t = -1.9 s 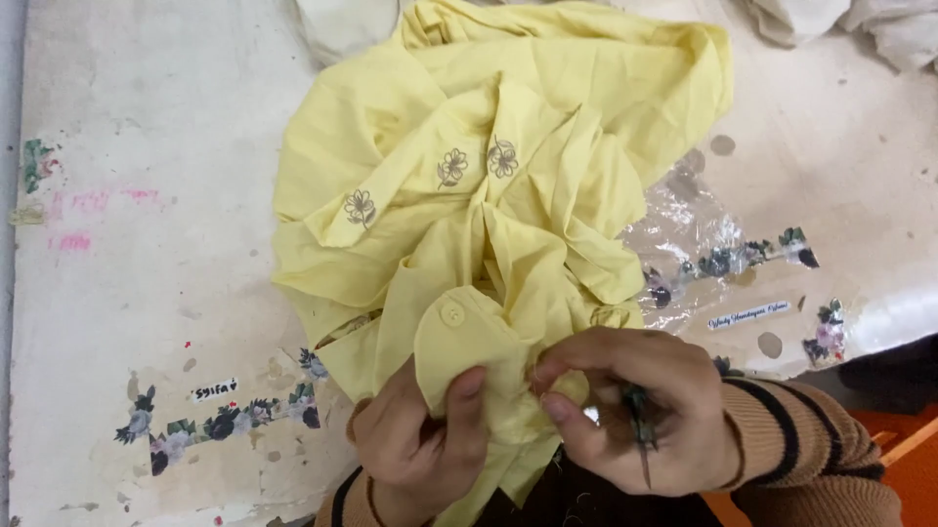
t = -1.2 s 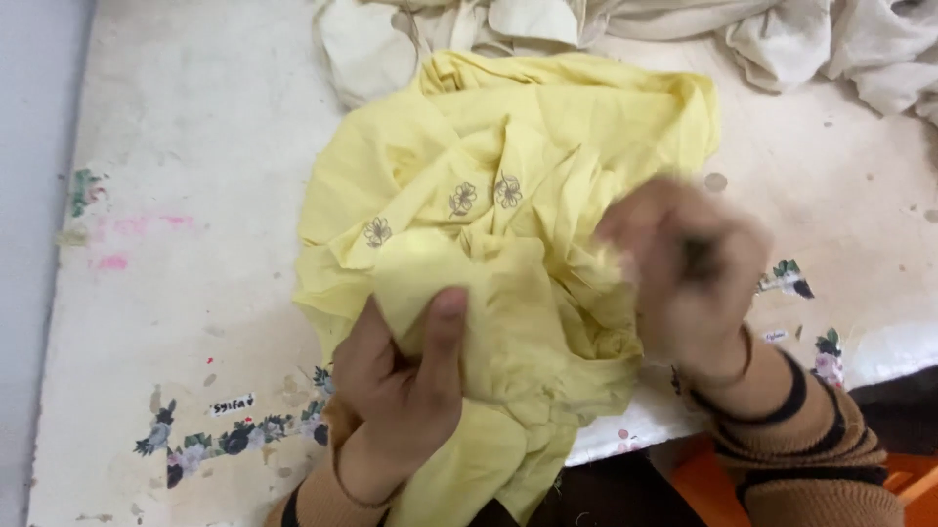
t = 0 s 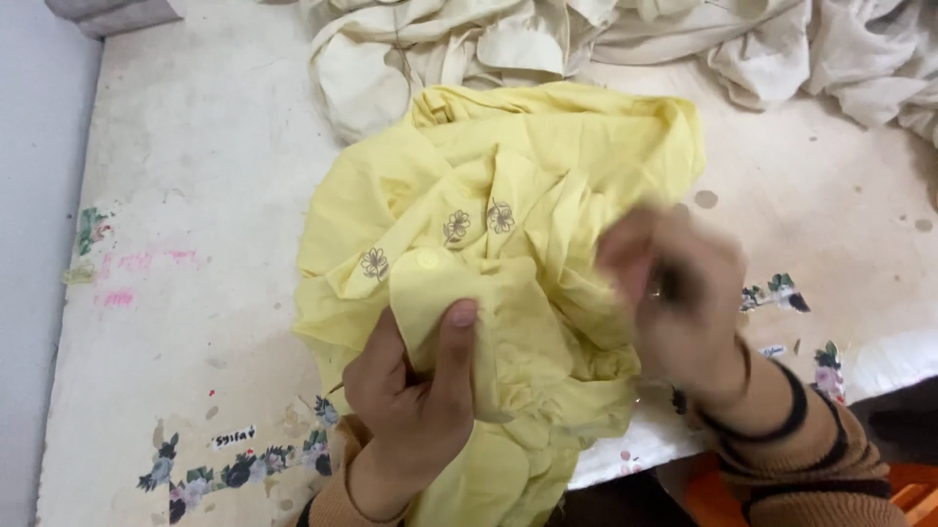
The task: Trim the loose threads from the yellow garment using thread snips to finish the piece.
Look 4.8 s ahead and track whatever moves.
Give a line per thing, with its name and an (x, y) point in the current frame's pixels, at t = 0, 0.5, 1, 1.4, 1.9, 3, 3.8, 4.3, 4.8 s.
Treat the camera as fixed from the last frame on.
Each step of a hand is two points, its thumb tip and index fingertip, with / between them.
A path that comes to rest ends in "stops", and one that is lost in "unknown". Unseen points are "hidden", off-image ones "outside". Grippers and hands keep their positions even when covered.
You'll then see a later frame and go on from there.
thread snips: (667, 281) (642, 298) (638, 446) (660, 456) (655, 470) (614, 464) (672, 416) (613, 403) (618, 388)
left hand: (460, 313)/(453, 303) (530, 361)/(497, 387) (413, 350)/(402, 299) (453, 381)/(405, 337) (426, 364)/(377, 311) (507, 405)/(408, 319) (523, 411)/(398, 333) (525, 407)/(408, 329) (442, 439)/(414, 312)
right hand: (649, 268)/(625, 298) (579, 287)/(553, 278) (557, 369)/(568, 383) (584, 480)/(560, 456) (585, 458)/(572, 433) (570, 398)/(541, 388) (629, 463)/(661, 357) (613, 392)/(616, 371) (539, 423)/(543, 370)

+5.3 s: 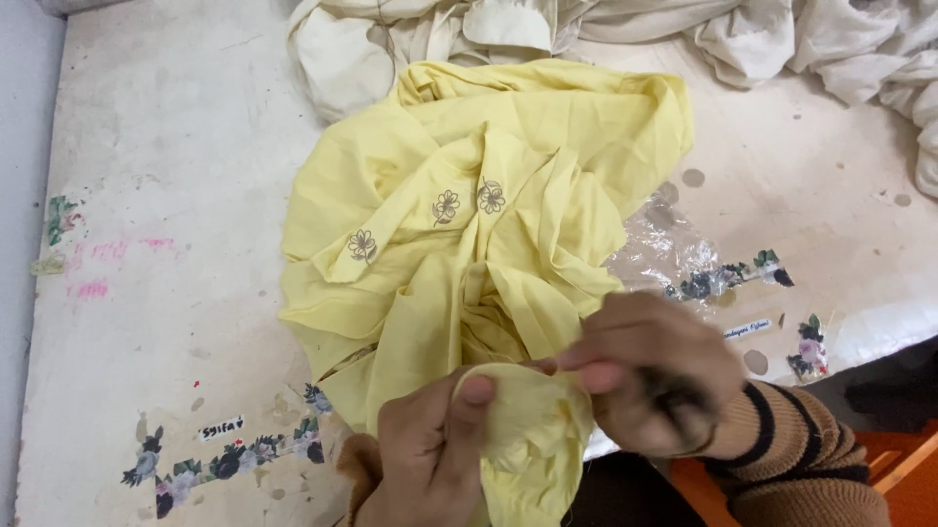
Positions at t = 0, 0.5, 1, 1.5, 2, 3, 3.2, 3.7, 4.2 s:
thread snips: (671, 395) (642, 464) (675, 401) (595, 435) (618, 382) (662, 436) (636, 354) (616, 345) (630, 339)
left hand: (485, 382)/(542, 374) (466, 374)/(519, 362) (477, 372)/(529, 360) (498, 359)/(505, 334) (477, 369)/(486, 345) (510, 371)/(514, 352) (512, 374)/(513, 360) (535, 373)/(536, 369) (507, 371)/(515, 366)
right hand: (589, 373)/(570, 363) (615, 490)/(545, 461) (614, 416)/(602, 426) (537, 379)/(535, 363) (590, 419)/(580, 375) (594, 514)/(575, 437) (610, 387)/(596, 338) (553, 422)/(547, 332) (617, 385)/(596, 329)

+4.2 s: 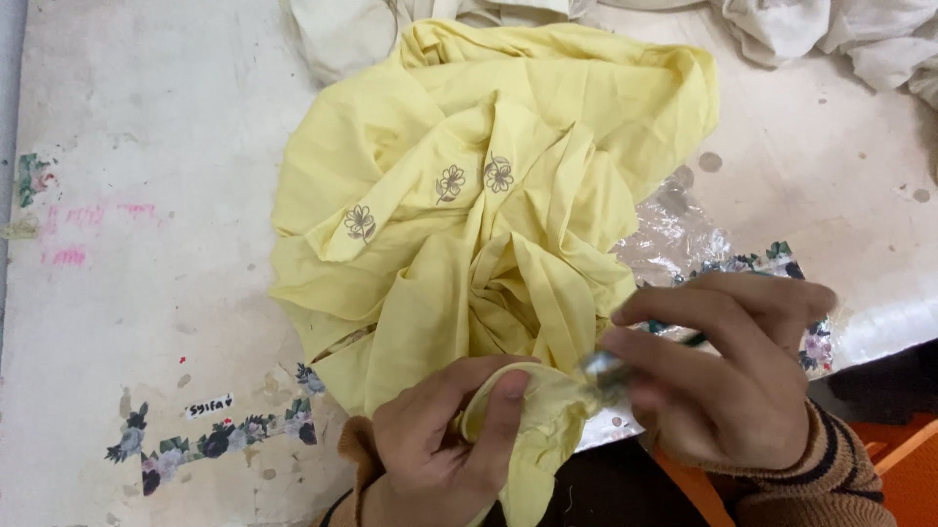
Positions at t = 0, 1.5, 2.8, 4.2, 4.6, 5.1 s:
yellow embroidered garment: (475, 237) (479, 249) (488, 251) (528, 285) (515, 265) (426, 290)
thread snips: (652, 348) (583, 412) (624, 462) outside (611, 459) (467, 470)
left hand: (517, 380)/(523, 372) (523, 391)/(532, 395) (454, 324)/(444, 306) (489, 386)/(497, 369) (483, 382)/(475, 357) (413, 395)/(410, 374)
right hand: (637, 399)/(614, 335) (508, 380)/(509, 338) (538, 397)/(546, 385) (581, 459)/(543, 430) (526, 415)/(508, 399) (425, 412)/(402, 387)

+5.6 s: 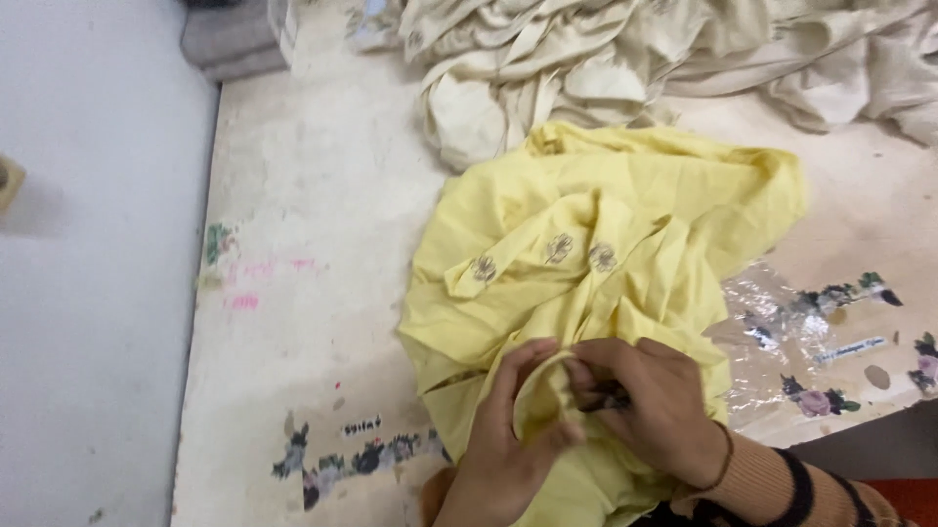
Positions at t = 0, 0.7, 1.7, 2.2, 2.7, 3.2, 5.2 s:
yellow embroidered garment: (575, 300) (649, 308) (643, 284) (635, 285) (632, 284) (633, 289) (617, 296)
thread snips: (608, 398) (811, 348) (734, 376) (739, 362) (761, 378) (721, 395) hidden
left hand: (584, 424)/(555, 345) (598, 414)/(579, 469) (656, 370)/(663, 387) (661, 391)/(640, 362) (619, 379)/(624, 382) (646, 373)/(654, 373) (620, 387)/(622, 391)
right hand: (569, 384)/(580, 354) (742, 342)/(717, 310) (677, 381)/(668, 363) (693, 350)/(680, 364) (695, 358)/(692, 346) (671, 382)/(669, 415) (885, 384)/(898, 371)

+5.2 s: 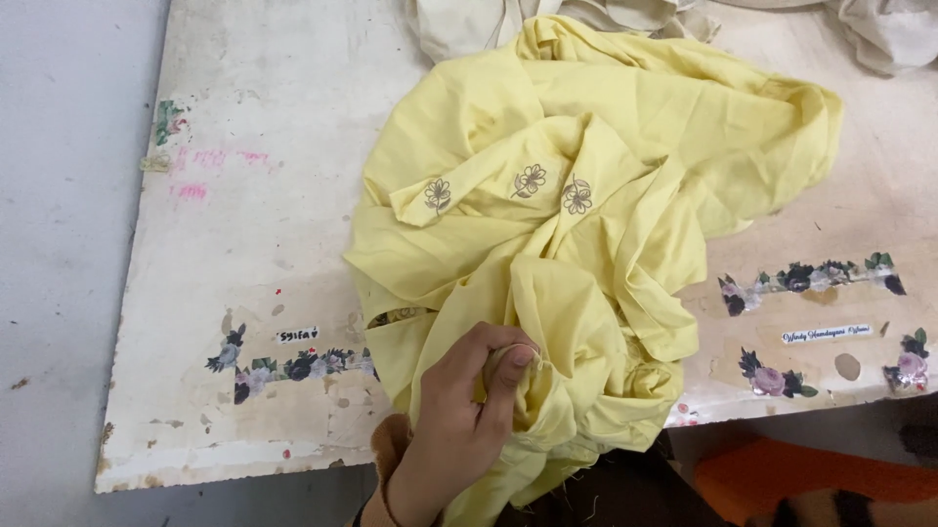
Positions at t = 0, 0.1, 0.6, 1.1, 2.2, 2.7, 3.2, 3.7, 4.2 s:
thread snips: hidden hidden (648, 406) (649, 382) (599, 372) (686, 398) (665, 426) (649, 498) (618, 373)
left hand: (522, 354)/(529, 356) (521, 358)/(528, 355) (548, 384)/(556, 385) (552, 393)/(529, 381) (549, 396)/(555, 384) (505, 381)/(529, 367) (516, 397)/(536, 406) (501, 401)/(540, 382) (515, 388)/(540, 398)
right hand: (846, 384)/(867, 372) (782, 368)/(804, 356) (561, 395)/(558, 358) (588, 391)/(576, 378) (595, 386)/(587, 350) (624, 403)/(625, 329) (594, 441)/(572, 382) (551, 511)/(579, 462) (583, 393)/(579, 369)

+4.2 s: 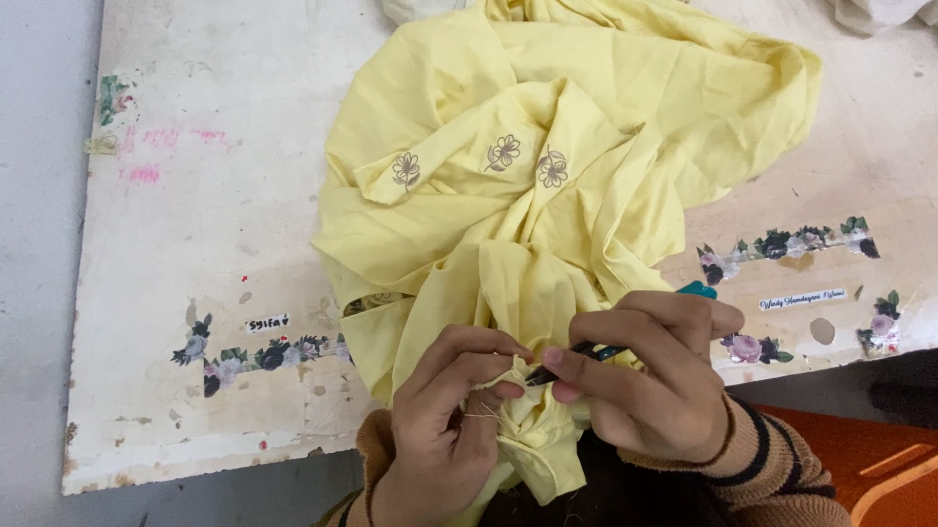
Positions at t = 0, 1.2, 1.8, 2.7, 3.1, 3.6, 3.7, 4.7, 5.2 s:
yellow embroidered garment: (519, 222) (524, 235) (520, 231) (513, 227) (510, 229) (496, 252) (495, 218) (533, 239) (544, 252)
thread snips: (594, 353) (694, 368) (681, 407) (621, 326) (656, 364) (743, 205) (736, 198) (660, 110) (653, 276)
left hand: (488, 373)/(513, 383) (594, 422)/(565, 463) (458, 350)/(475, 315) (228, 317)/(314, 229) (231, 341)/(317, 273) (474, 246)/(467, 167) (563, 182)/(557, 124) (436, 227)/(446, 160) (434, 317)/(437, 326)
right hand: (558, 375)/(552, 351) (597, 350)/(643, 299) (612, 361)/(592, 358) (555, 330)/(543, 327) (588, 339)/(577, 340) (732, 127)/(736, 115) (500, 306)/(494, 305) (553, 97)/(547, 84) (526, 342)/(586, 242)

